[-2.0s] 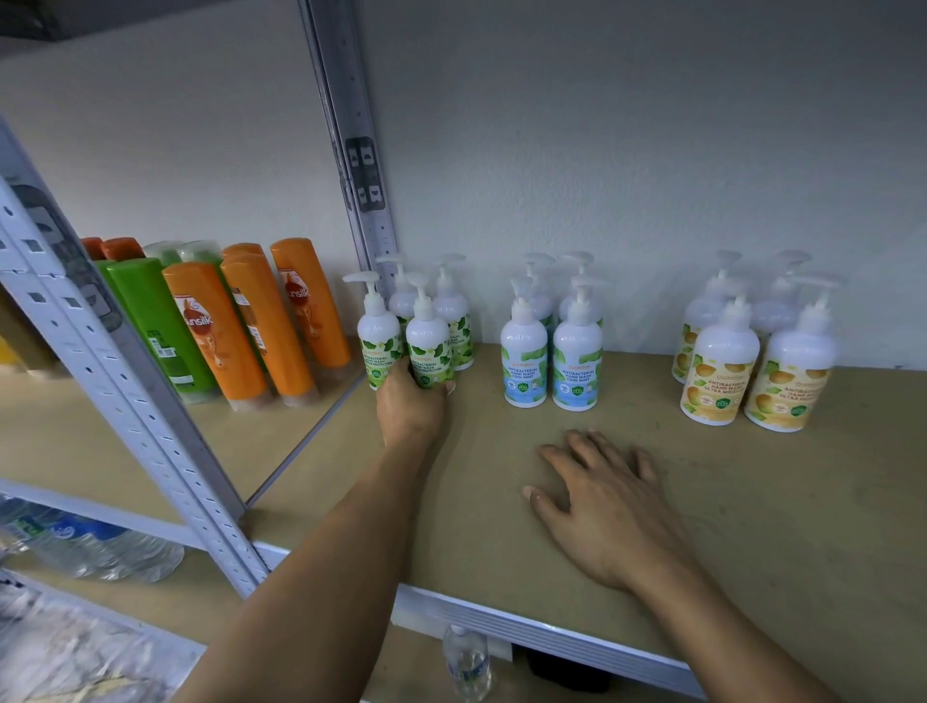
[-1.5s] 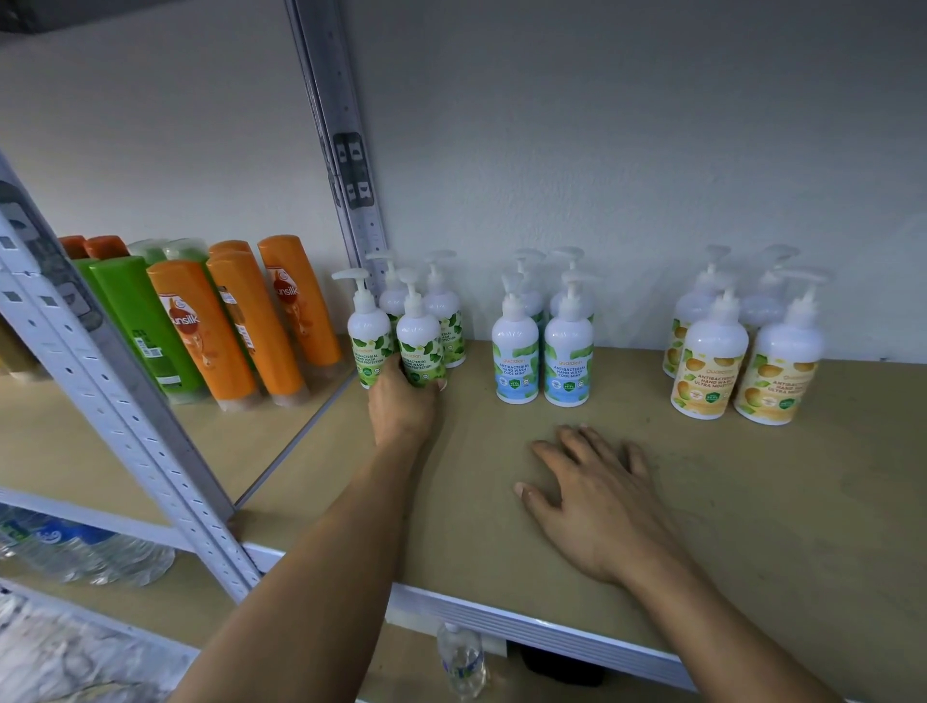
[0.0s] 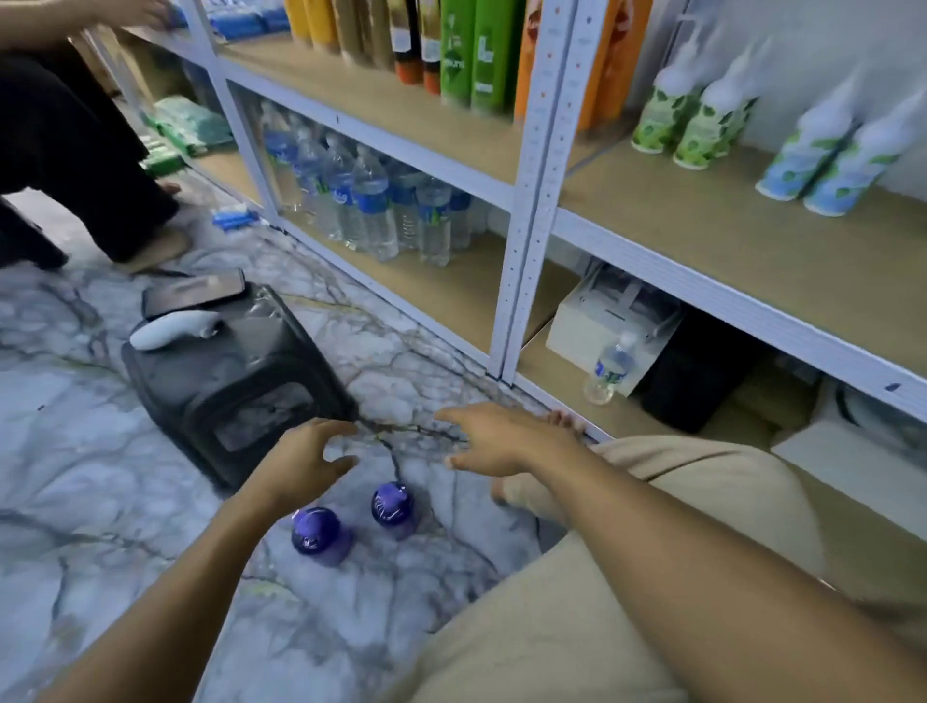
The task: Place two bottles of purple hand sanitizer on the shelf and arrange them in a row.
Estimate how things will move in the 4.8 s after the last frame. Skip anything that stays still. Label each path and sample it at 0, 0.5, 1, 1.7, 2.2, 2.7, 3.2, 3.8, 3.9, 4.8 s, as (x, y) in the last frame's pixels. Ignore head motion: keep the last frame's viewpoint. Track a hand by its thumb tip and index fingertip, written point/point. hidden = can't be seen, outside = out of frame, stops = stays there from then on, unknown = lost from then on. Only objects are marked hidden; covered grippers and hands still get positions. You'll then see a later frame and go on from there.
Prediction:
purple pump bottle: (319, 533) (302, 532) (314, 534) (481, 401) outside outside outside outside outside outside
purple pump bottle: (392, 507) (379, 507) (396, 514) (584, 386) outside outside outside stops
left hand: (354, 466)/(357, 438) (295, 537)/(303, 517) (309, 534)/(317, 521) (485, 375)/(492, 363) outside outside outside outside outside outside
right hand: (447, 459)/(435, 409) (381, 505)/(378, 495) (405, 498)/(384, 503) (604, 349)/(595, 332) outside outside outside outside outside outside

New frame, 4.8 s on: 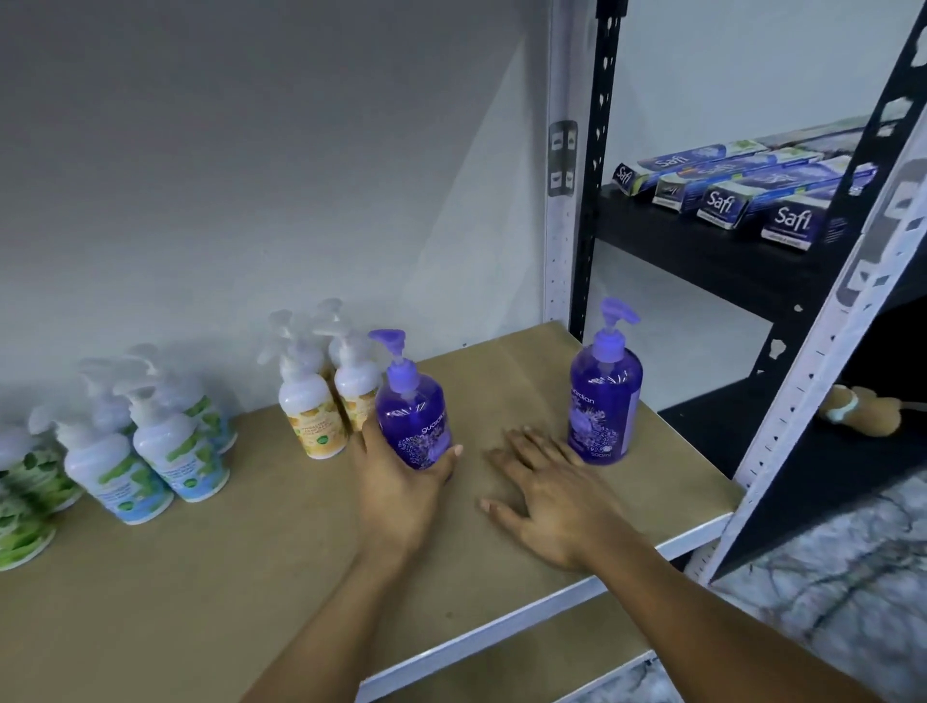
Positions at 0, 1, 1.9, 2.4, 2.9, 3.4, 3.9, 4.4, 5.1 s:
purple pump bottle: (413, 416) (446, 326) stops
purple pump bottle: (604, 397) (604, 397) (604, 397) (604, 397) (591, 392) (536, 347) (500, 315) stops
left hand: (462, 446)/(401, 403) (482, 367)/(435, 335) (449, 454)/(441, 424) (399, 524)/(384, 482) (392, 512)/(360, 477) (390, 504)/(357, 474) stops
right hand: (486, 496)/(490, 440) (485, 494)/(486, 436) (484, 494)/(487, 442) (534, 480)/(540, 460) (548, 443)/(614, 390) (512, 390)/(555, 342) (485, 352)/(511, 312) (487, 350)/(518, 307) (438, 369)/(460, 335)

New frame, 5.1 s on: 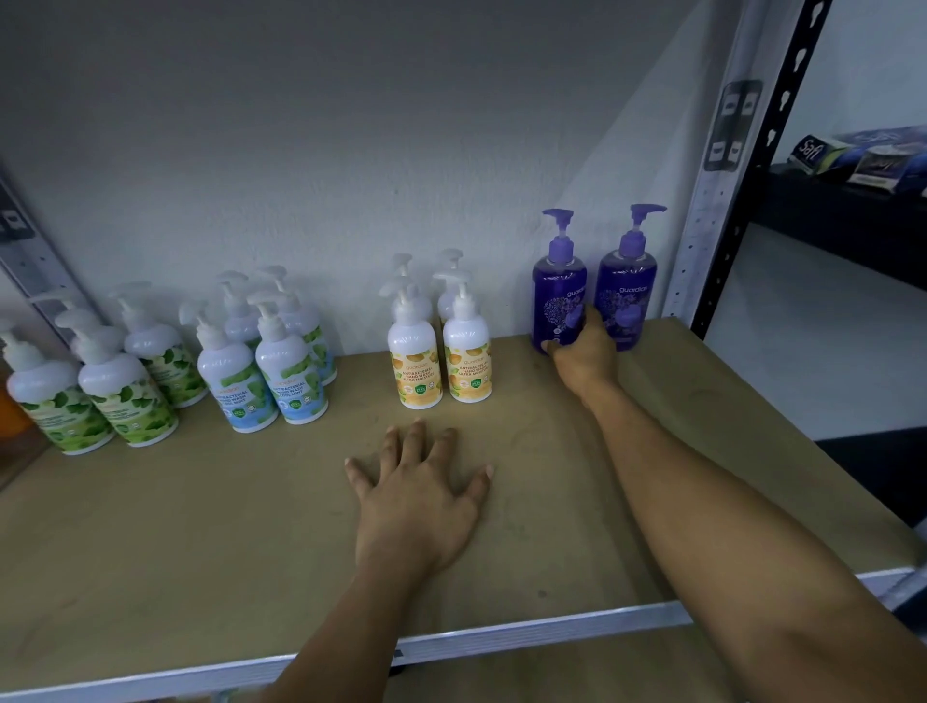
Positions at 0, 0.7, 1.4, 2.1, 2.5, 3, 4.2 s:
left hand: (487, 462)/(453, 425) (486, 462)/(452, 425) (486, 462)/(451, 423) (486, 462)/(451, 423) (486, 460)/(451, 424) (486, 462)/(451, 424) (399, 548)/(389, 489)
right hand: (542, 343)/(571, 311) (538, 343)/(573, 318) (605, 337)/(637, 315) (598, 331)/(630, 305) (586, 337)/(607, 322) (544, 340)/(575, 318) (487, 532)/(510, 469)

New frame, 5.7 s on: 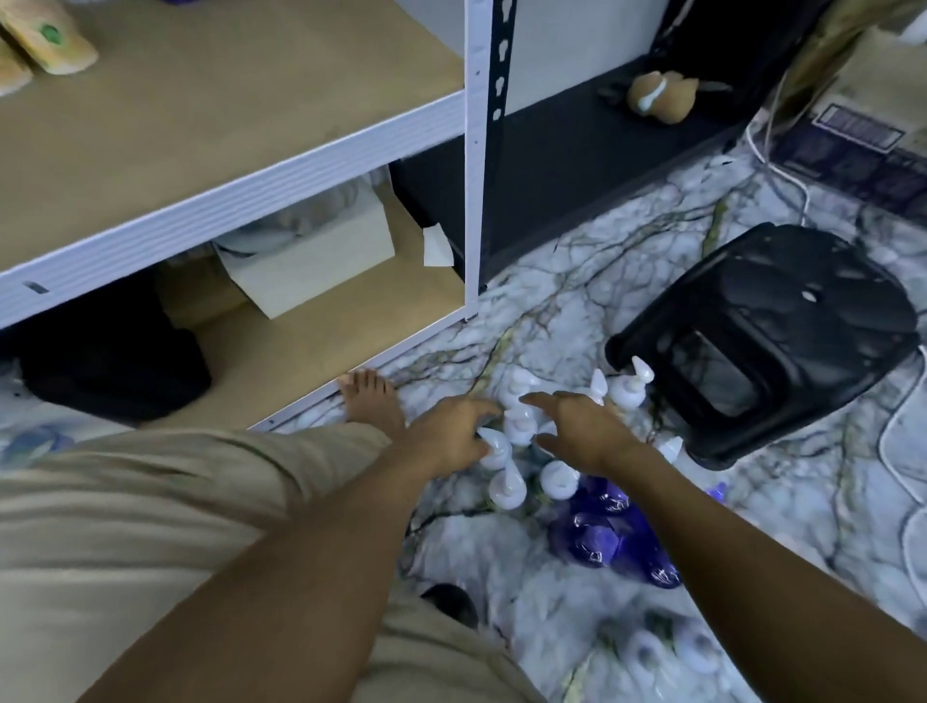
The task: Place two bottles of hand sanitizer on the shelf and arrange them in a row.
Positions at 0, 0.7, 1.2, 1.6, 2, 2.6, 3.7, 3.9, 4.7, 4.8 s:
white pump bottle with blue label: (492, 451) (494, 454) (462, 444) (386, 396) (76, 256) outside outside outside outside outside
white pump bottle with orange label: (520, 426) (519, 430) (516, 428) (481, 374) (277, 226) outside outside outside outside outside
left hand: (486, 446)/(497, 415) (492, 446)/(493, 443) (458, 436)/(466, 436) (376, 356)/(379, 360) (34, 110)/(50, 82) outside outside outside outside outside
right hand: (538, 437)/(522, 396) (528, 426)/(519, 417) (526, 424)/(516, 407) (483, 338)/(467, 324) (229, 105)/(233, 80) outside outside outside outside outside/(17, 63)

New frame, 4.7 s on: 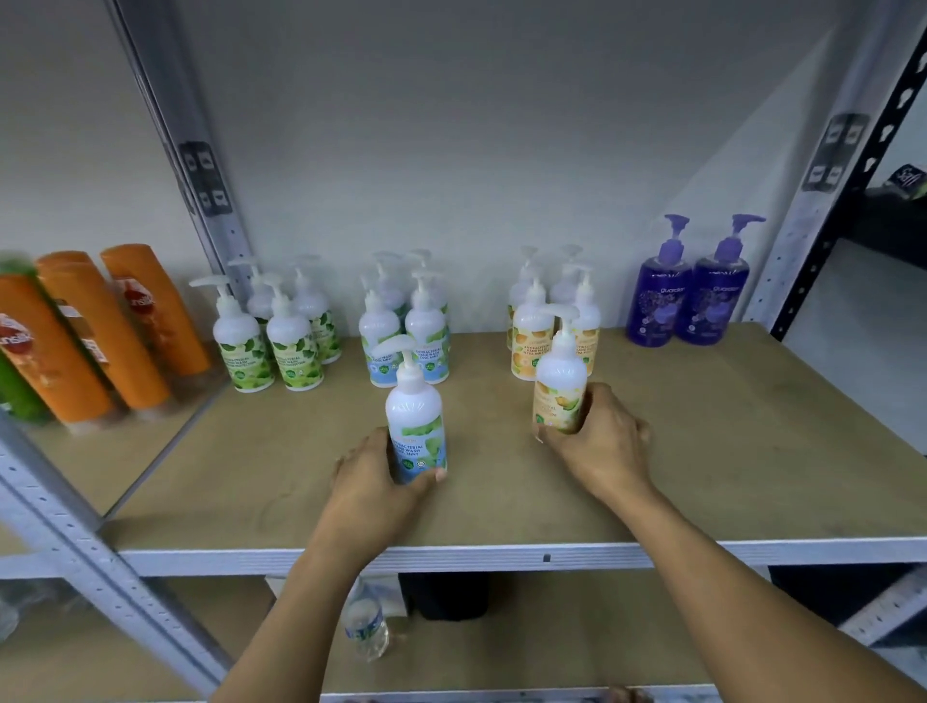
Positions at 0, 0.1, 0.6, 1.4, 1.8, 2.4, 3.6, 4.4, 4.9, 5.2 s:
white pump bottle with blue label: (416, 428) (416, 428) (416, 427) (419, 428) (419, 428) (419, 427) (422, 428) (430, 426) (419, 384) (424, 371)
white pump bottle with orange label: (559, 387) (575, 376) (592, 361) stops
left hand: (442, 466)/(409, 444) (444, 468)/(408, 447) (443, 467)/(408, 453) (445, 466)/(408, 451) (445, 466)/(409, 452) (446, 467)/(410, 451) (450, 470)/(412, 439) (453, 456)/(418, 424) (442, 414)/(418, 387) (441, 402)/(425, 374)
right hand: (536, 423)/(577, 403) (554, 409)/(587, 392) (570, 394)/(612, 367) (582, 393)/(604, 366) (568, 390)/(607, 370) (584, 395)/(604, 371) (582, 393)/(604, 372) (545, 473)/(553, 428) (488, 443)/(502, 405) (488, 440)/(500, 404)

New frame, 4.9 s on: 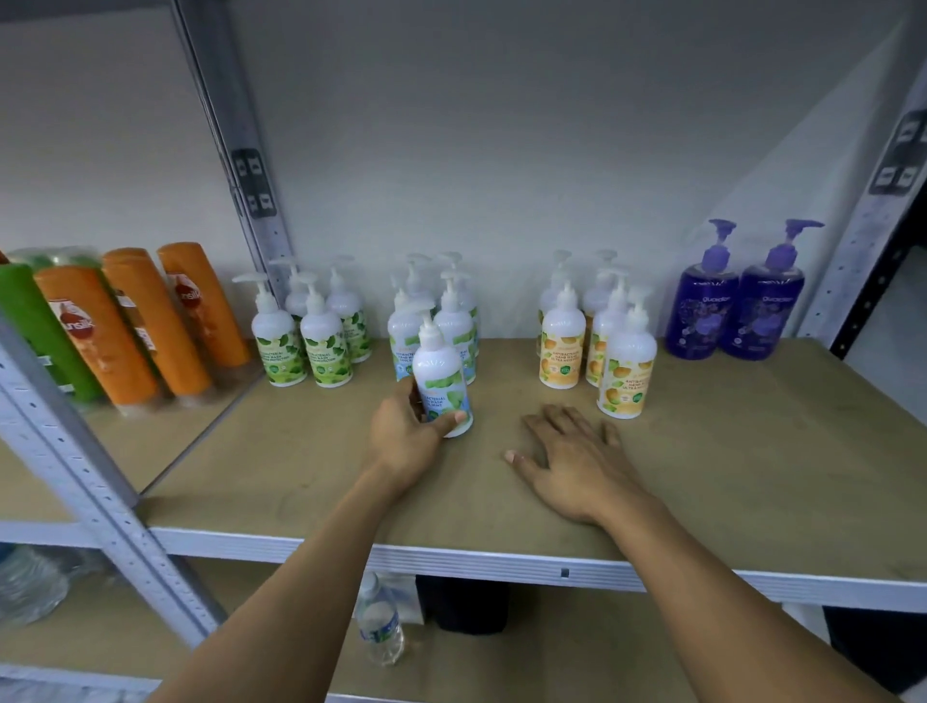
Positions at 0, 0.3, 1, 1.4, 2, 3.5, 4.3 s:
left hand: (464, 416)/(441, 388) (464, 403)/(449, 375) (462, 404)/(443, 382) (464, 410)/(442, 383) (463, 405)/(443, 381) (452, 463)/(423, 439) outside
right hand: (509, 447)/(526, 410) (509, 445)/(524, 409) (509, 446)/(524, 410) (509, 447)/(524, 411) (508, 446)/(525, 410) (521, 470)/(538, 428) outside

